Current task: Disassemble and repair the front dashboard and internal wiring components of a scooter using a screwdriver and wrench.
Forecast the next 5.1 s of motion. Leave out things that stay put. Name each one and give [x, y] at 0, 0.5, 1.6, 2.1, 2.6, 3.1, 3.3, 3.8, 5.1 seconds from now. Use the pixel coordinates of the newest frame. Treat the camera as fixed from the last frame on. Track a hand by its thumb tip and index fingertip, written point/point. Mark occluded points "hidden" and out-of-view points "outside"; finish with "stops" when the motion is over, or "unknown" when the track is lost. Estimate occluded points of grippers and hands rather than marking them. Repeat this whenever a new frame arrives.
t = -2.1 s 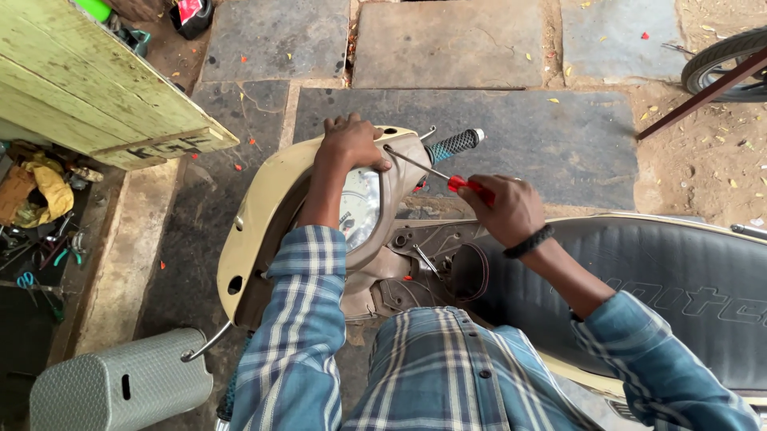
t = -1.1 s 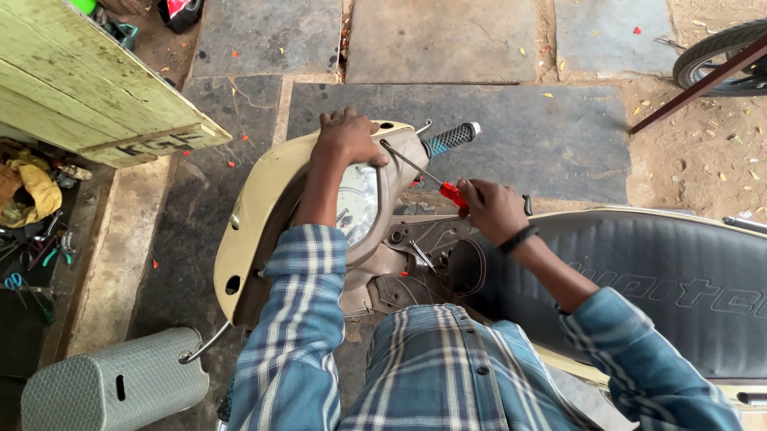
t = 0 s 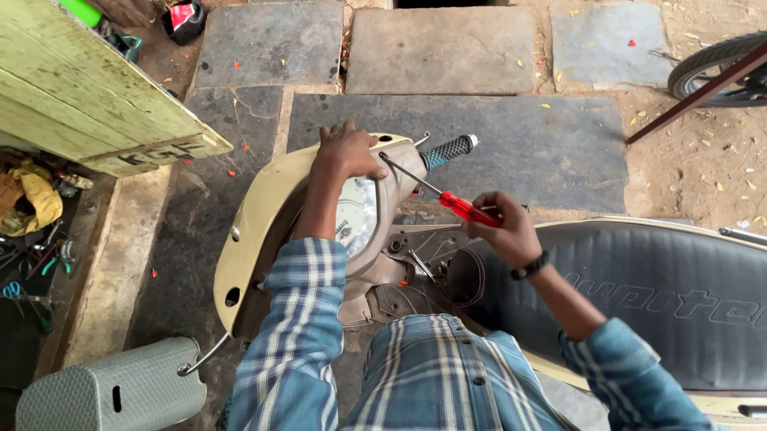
left hand: [383, 179]/[375, 142] [382, 179]/[375, 143] [383, 188]/[373, 150] [383, 191]/[371, 154] [379, 191]/[372, 153] [370, 188]/[360, 152] [372, 188]/[363, 153] [384, 185]/[377, 151] [385, 183]/[377, 148]
right hand: [464, 222]/[476, 207] [483, 216]/[483, 215] [485, 228]/[488, 222] [494, 221]/[489, 243] [487, 224]/[488, 228] [478, 218]/[476, 220] [471, 232]/[477, 216] [470, 234]/[478, 219] [468, 207]/[467, 225]

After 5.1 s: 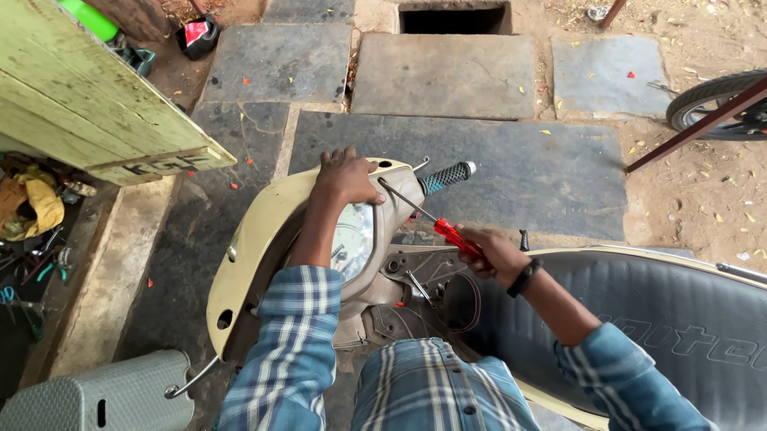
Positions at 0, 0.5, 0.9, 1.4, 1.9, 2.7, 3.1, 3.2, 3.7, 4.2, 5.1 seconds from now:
scooter handlebar with cream cowl and speedometer: [330, 243] [330, 244] [331, 240] [330, 243] [329, 243] [326, 247] [324, 246] [325, 247] [326, 245] [324, 243] [306, 249]
left hand: [381, 203]/[375, 168] [380, 204]/[374, 170] [382, 202]/[376, 167] [381, 204]/[374, 169] [378, 205]/[373, 170] [379, 207]/[372, 172] [376, 207]/[371, 171] [377, 207]/[370, 172] [378, 206]/[373, 171] [373, 202]/[369, 177] [382, 162]/[375, 171]
right hand: [461, 229]/[459, 247] [444, 243]/[457, 233] [448, 232]/[452, 235] [448, 235]/[450, 233] [447, 233]/[456, 226] [449, 234]/[446, 234] [446, 238]/[449, 223] [451, 234]/[450, 232] [444, 237]/[442, 231] [437, 244]/[439, 217] [448, 239]/[449, 209]

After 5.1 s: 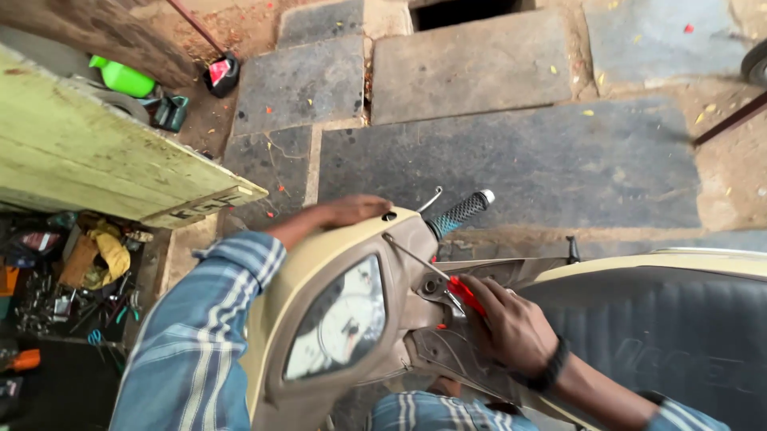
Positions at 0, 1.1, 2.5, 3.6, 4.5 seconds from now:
red-handled screwdriver: [452, 283] [461, 316] outside outside outside
scooter handlebar with cream cowl and speedometer: [321, 314] [322, 340] [336, 294] [337, 285] [335, 286]
left hand: [390, 209]/[386, 212] [414, 215]/[409, 229] [249, 381]/[236, 340] [295, 395]/[261, 372] [292, 397]/[254, 376]
right hand: [470, 310]/[467, 274] [477, 342]/[477, 310] outside outside outside

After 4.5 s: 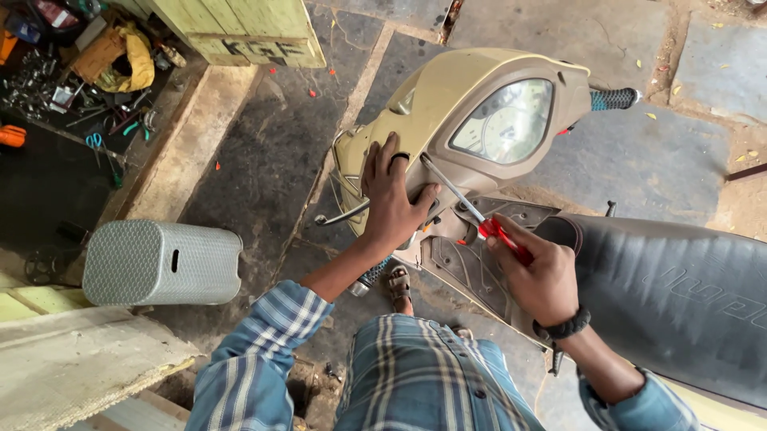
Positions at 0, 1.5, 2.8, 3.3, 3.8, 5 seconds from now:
red-handled screwdriver: [487, 226] [671, 319] hidden [487, 392] [508, 383] [552, 311]
scooter handlebar with cream cowl and speedometer: [489, 120] [512, 104] stops
small metal screw: hidden hidden hidden [493, 305] [513, 296] [511, 223]
left hand: [437, 190]/[409, 161] [466, 285]/[457, 285] [453, 261]/[450, 257] [494, 296]/[494, 296] [510, 291]/[515, 292] [514, 228]/[513, 227]
right hand: [494, 242]/[502, 215] [663, 324]/[675, 328] unknown

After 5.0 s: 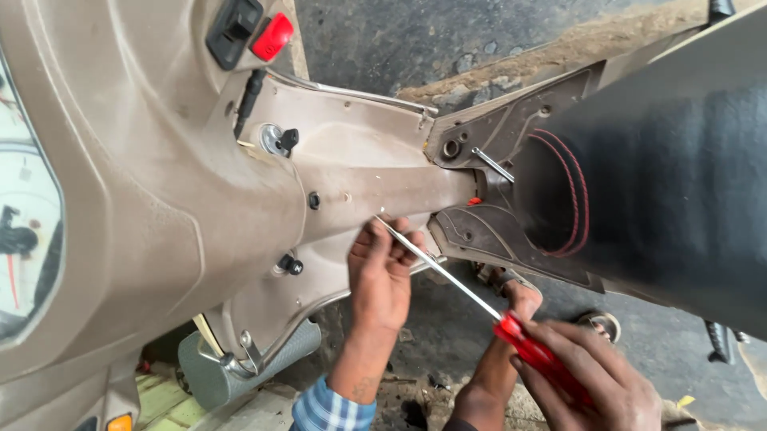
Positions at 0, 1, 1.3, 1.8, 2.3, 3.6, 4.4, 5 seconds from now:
red-handled screwdriver: [503, 323] [337, 177] [318, 173] [300, 177] [303, 195] [420, 171] [417, 179] [386, 208]
small metal screw: [380, 220] [223, 117] [222, 113] hidden hidden hidden hidden hidden
left hand: [383, 229]/[393, 218] [243, 141]/[236, 115] [241, 151]/[241, 113] [285, 162]/[290, 139] [312, 161]/[321, 145] [363, 158]/[377, 145] [378, 157]/[385, 155] [377, 224]/[400, 228]
right hand: [522, 370]/[532, 324] [383, 247]/[353, 170] [364, 251]/[338, 171] [409, 271]/[425, 192] [393, 194]/[424, 183] [516, 158]/[511, 199] [503, 206]/[517, 187] [421, 245]/[392, 180]

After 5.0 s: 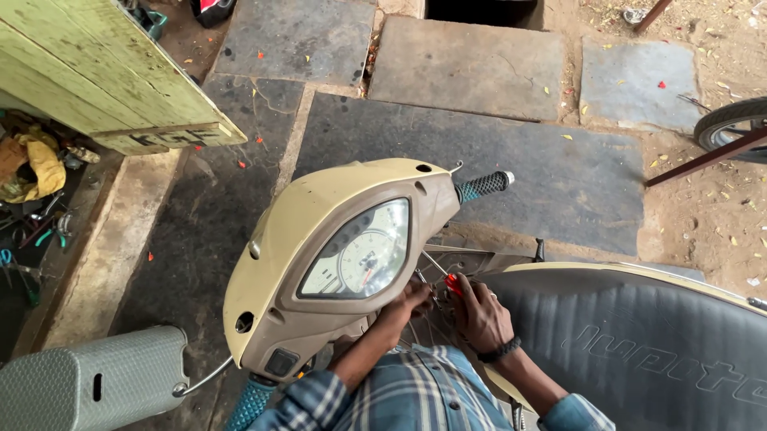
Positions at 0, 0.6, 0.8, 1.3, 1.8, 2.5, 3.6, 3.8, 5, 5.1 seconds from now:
red-handled screwdriver: [449, 280] [450, 288] [448, 287] [451, 277] [457, 286] [457, 286] [460, 282] [459, 283] [580, 315] [598, 325]
scooter handlebar with cream cowl and speedometer: [348, 248] [348, 248] [348, 248] [352, 246] [356, 252] [356, 254] [358, 250] [357, 252] [325, 237] [311, 236]
left hand: [425, 283]/[427, 289] [434, 304]/[437, 305] [440, 338]/[436, 327] [273, 409]/[233, 409] [253, 411]/[230, 407] [250, 417]/[229, 413] [248, 408]/[227, 401] [247, 406]/[227, 402] [233, 388]/[209, 389] [271, 402]/[259, 407]
right hand: [456, 299]/[460, 272] [460, 294]/[461, 282] [455, 306]/[464, 286] [459, 289]/[458, 268] [466, 292]/[464, 274] [468, 290]/[464, 277] [470, 284]/[464, 273] [472, 284]/[465, 277] [566, 328]/[579, 323] [585, 339]/[597, 331]

